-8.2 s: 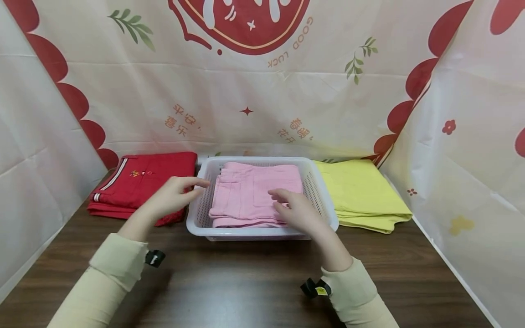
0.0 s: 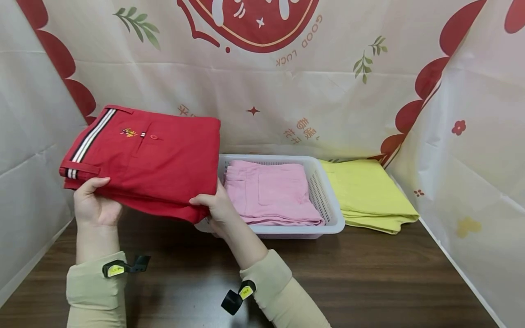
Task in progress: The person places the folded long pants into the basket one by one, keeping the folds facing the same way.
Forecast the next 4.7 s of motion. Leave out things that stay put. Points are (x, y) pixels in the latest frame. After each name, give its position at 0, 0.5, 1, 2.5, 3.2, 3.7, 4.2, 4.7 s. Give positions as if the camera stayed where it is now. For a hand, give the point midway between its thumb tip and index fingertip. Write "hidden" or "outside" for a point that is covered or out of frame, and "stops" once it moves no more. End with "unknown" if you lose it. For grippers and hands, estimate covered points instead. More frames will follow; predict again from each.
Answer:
folded red pants: (149, 161) (175, 157) (214, 166) (273, 173) (271, 185) stops
right hand: (201, 186) (233, 183) (267, 188) (326, 189) (319, 189) (322, 191) (324, 196) (325, 191)

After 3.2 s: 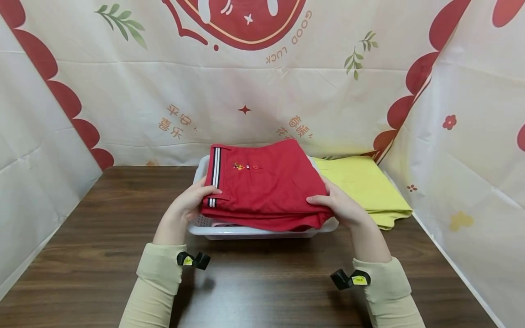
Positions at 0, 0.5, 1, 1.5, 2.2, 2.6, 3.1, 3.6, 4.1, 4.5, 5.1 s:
left hand: (229, 182) (222, 181) (226, 184) (231, 182) (234, 192) (233, 192) (234, 192) (240, 195) (240, 197) (240, 197) (237, 177)
right hand: (312, 187) (315, 190) (318, 194) (319, 190) (318, 198) (318, 198) (324, 198) (323, 204) (322, 206) (319, 207) (308, 184)

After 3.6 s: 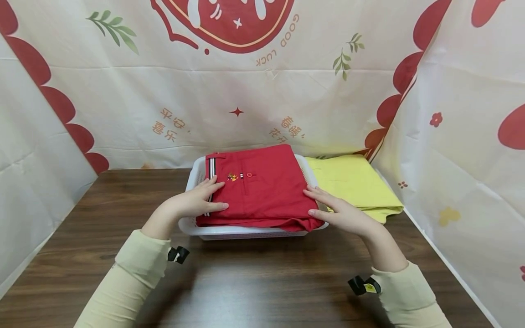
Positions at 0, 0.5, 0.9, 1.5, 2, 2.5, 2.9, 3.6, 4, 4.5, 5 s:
left hand: (233, 195) (234, 197) (233, 197) (230, 178) (234, 167) (234, 174) (235, 177) (232, 179) (228, 194) stops
right hand: (314, 202) (313, 204) (311, 205) (299, 182) (287, 160) (287, 168) (289, 179) (293, 178) (294, 195) (296, 207) (295, 208)

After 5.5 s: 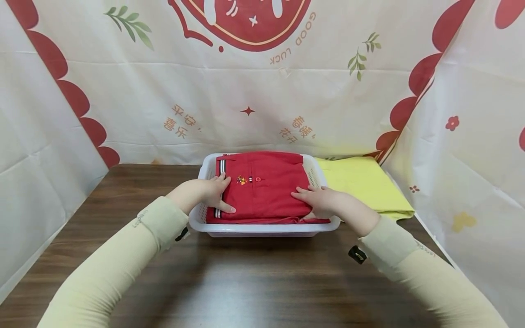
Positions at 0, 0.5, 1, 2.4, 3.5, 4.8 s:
right hand: (305, 208) (312, 209) (316, 216) (319, 219) (382, 191) (419, 192)

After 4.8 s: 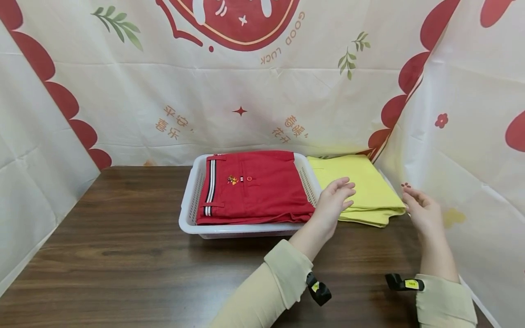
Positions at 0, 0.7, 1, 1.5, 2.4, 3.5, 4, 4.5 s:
folded yellow pants: (356, 187) (356, 187) (356, 187) (356, 187) (354, 189) (359, 200) (361, 204) (362, 206)
left hand: (361, 184) (364, 197) (348, 203) (340, 206) (337, 205) (337, 211) (341, 216) (340, 212)
right hand: (410, 189) (415, 197) (416, 200) (417, 203) (412, 204) (412, 215) (410, 210) (401, 211)

